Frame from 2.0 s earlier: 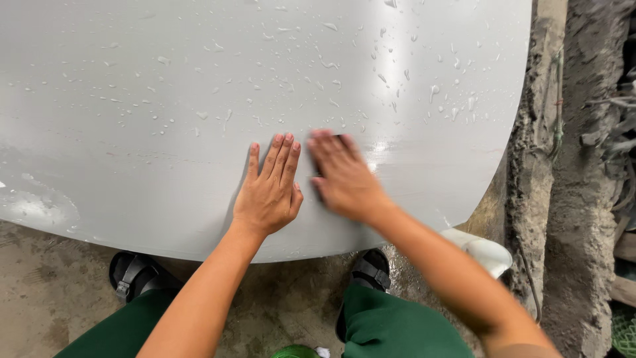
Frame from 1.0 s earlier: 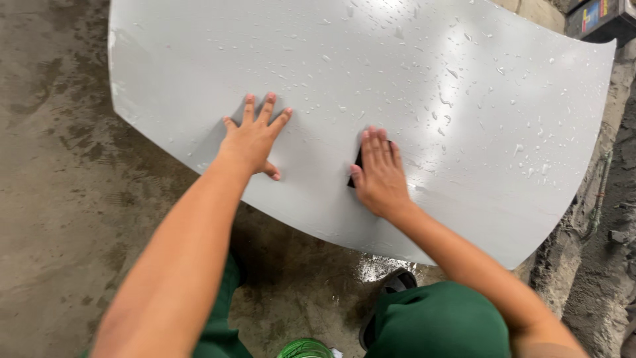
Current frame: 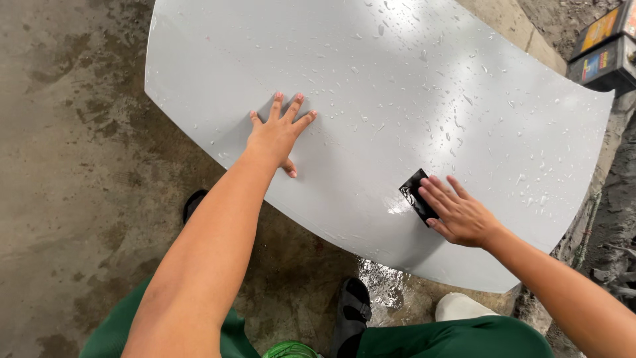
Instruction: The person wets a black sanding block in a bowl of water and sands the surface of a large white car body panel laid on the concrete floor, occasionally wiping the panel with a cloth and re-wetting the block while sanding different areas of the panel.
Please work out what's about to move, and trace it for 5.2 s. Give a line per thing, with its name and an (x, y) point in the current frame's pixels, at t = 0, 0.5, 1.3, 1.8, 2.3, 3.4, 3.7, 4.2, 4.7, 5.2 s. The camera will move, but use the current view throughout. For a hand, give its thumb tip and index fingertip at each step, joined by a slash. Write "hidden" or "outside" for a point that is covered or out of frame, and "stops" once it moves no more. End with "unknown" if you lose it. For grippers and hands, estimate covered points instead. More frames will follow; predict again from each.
black sanding block: (422, 197) (334, 147) (416, 189) (332, 134) (446, 210) (382, 176) (445, 211) (356, 156) (333, 144) (452, 213)
left hand: (289, 179)/(314, 112) (285, 177)/(310, 111) (290, 182)/(313, 114) (287, 155)/(295, 78) (243, 145)/(251, 69) (240, 143)/(250, 69) (238, 145)/(247, 69) (241, 148)/(249, 71) (238, 147)/(247, 73) (234, 147)/(245, 71)
right hand: (423, 219)/(416, 186) (313, 157)/(329, 122) (385, 191)/(412, 159) (315, 135)/(327, 104) (428, 214)/(448, 185) (367, 180)/(377, 148) (431, 214)/(438, 185) (342, 163)/(346, 132) (320, 150)/(324, 118) (437, 221)/(438, 190)

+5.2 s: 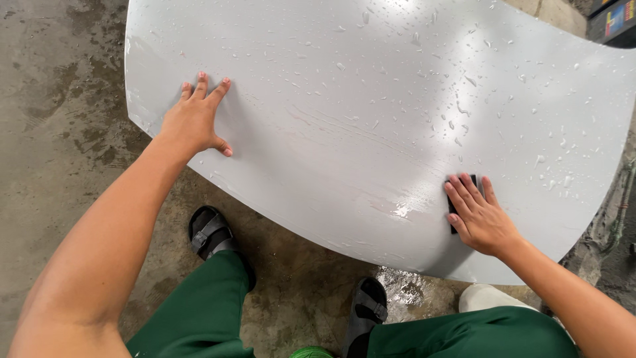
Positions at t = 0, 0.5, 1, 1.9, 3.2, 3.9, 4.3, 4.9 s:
black sanding block: (464, 204) (296, 126) (451, 199) (289, 120) (265, 96) (164, 27) (213, 67) (261, 98)
left hand: (228, 160)/(228, 80) (231, 161)/(230, 82) (231, 159)/(230, 80) (233, 160)/(233, 81) (232, 151)/(175, 90) (234, 159)/(177, 97) (235, 152)/(176, 94) (237, 149)/(180, 94)
right hand: (449, 214)/(447, 181) (279, 135)/(282, 101) (430, 200)/(439, 166) (272, 126)/(273, 93) (249, 104)/(250, 69) (146, 40)/(144, 10) (196, 76)/(192, 42) (249, 111)/(242, 77)

